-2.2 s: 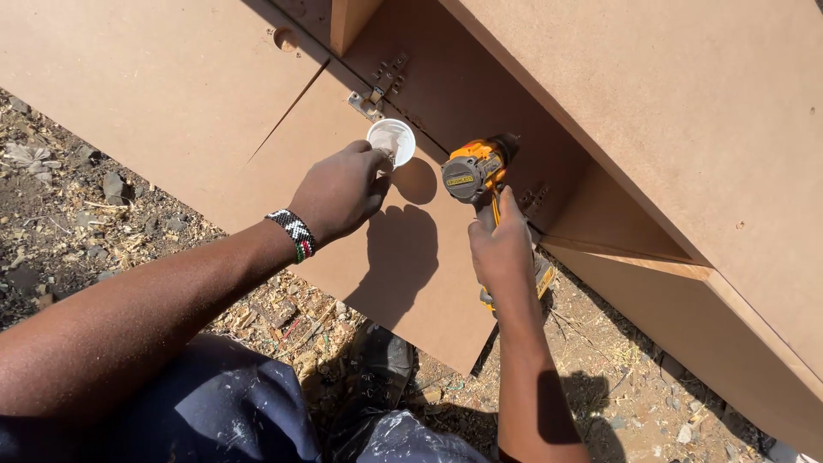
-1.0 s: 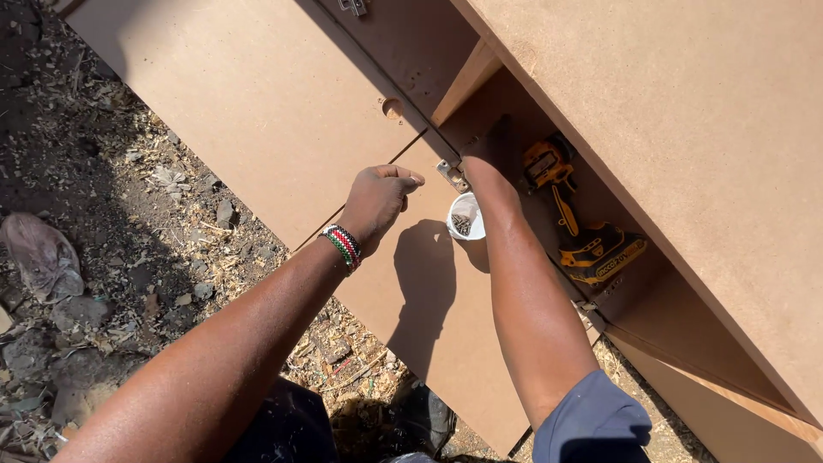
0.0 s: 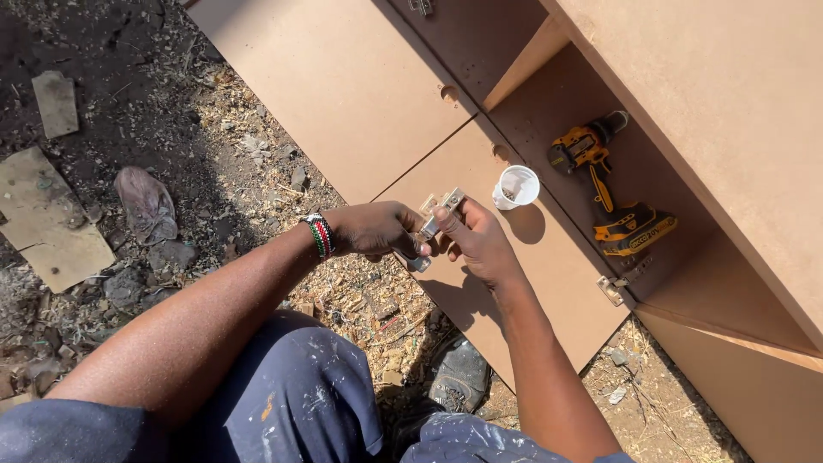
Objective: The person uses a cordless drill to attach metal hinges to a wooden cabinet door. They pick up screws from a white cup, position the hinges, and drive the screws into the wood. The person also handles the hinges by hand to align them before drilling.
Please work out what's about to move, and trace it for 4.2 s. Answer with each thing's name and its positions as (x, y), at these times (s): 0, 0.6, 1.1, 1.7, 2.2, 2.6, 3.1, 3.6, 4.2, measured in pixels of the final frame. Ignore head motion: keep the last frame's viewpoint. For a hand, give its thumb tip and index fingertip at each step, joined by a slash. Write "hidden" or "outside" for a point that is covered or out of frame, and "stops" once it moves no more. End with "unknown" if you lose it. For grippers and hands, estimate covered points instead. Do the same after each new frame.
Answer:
metal cabinet hinge: (432, 226) (432, 227) (443, 228) (481, 218) (458, 212) (467, 211) (485, 247) (480, 241) (495, 264)
long metal screw: hidden hidden hidden hidden hidden (474, 261) (519, 260) (506, 246) (531, 281)
left hand: (428, 257)/(417, 258) (427, 255)/(422, 255) (436, 256)/(432, 254) (472, 240)/(465, 244) (473, 217)/(474, 229) (475, 192)/(471, 227) (496, 264)/(485, 275) (493, 243)/(483, 265) (502, 241)/(485, 299)
right hand: (442, 208)/(440, 199) (431, 217)/(438, 204) (433, 252)/(449, 192) (473, 214)/(494, 208) (435, 255)/(442, 251) (486, 260)/(480, 290) (519, 259)/(516, 250) (516, 255)/(511, 234) (547, 282)/(537, 278)

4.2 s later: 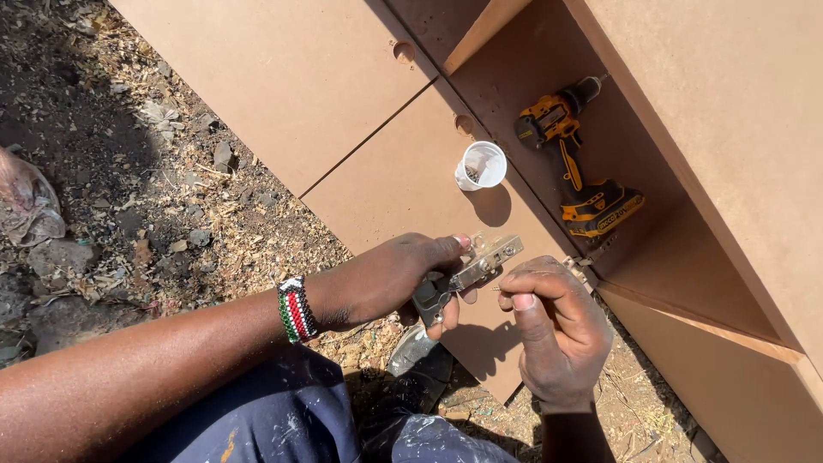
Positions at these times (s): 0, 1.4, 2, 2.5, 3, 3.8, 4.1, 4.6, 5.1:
metal cabinet hinge: (465, 274) (488, 268) (489, 267) (493, 268) (503, 266) (501, 269) (505, 268) (509, 263) (507, 261)
long metal screw: (507, 289) (530, 290) (524, 287) (528, 288) (546, 295) (536, 288) (543, 289) (546, 284) (551, 280)
left hand: (472, 243)/(454, 310) (475, 306)/(457, 323) (477, 304)/(459, 319) (480, 307)/(462, 314) (491, 303)/(465, 309) (492, 306)/(468, 315) (494, 307)/(473, 315) (499, 303)/(484, 313) (499, 297)/(478, 309)
right hand: (525, 292)/(513, 285) (511, 282)/(502, 279) (509, 282)/(499, 275) (514, 278)/(500, 281) (528, 284)/(518, 274) (519, 282)/(509, 274) (527, 283)/(512, 277) (532, 276)/(519, 270) (534, 272)/(520, 269)

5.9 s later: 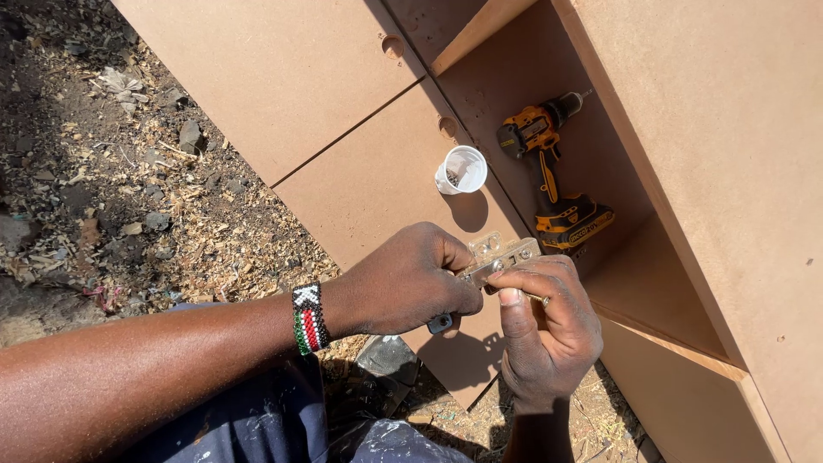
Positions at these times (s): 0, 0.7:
long metal screw: (525, 293) (570, 312)
right hand: (507, 285)/(492, 281) (551, 314)/(537, 296)

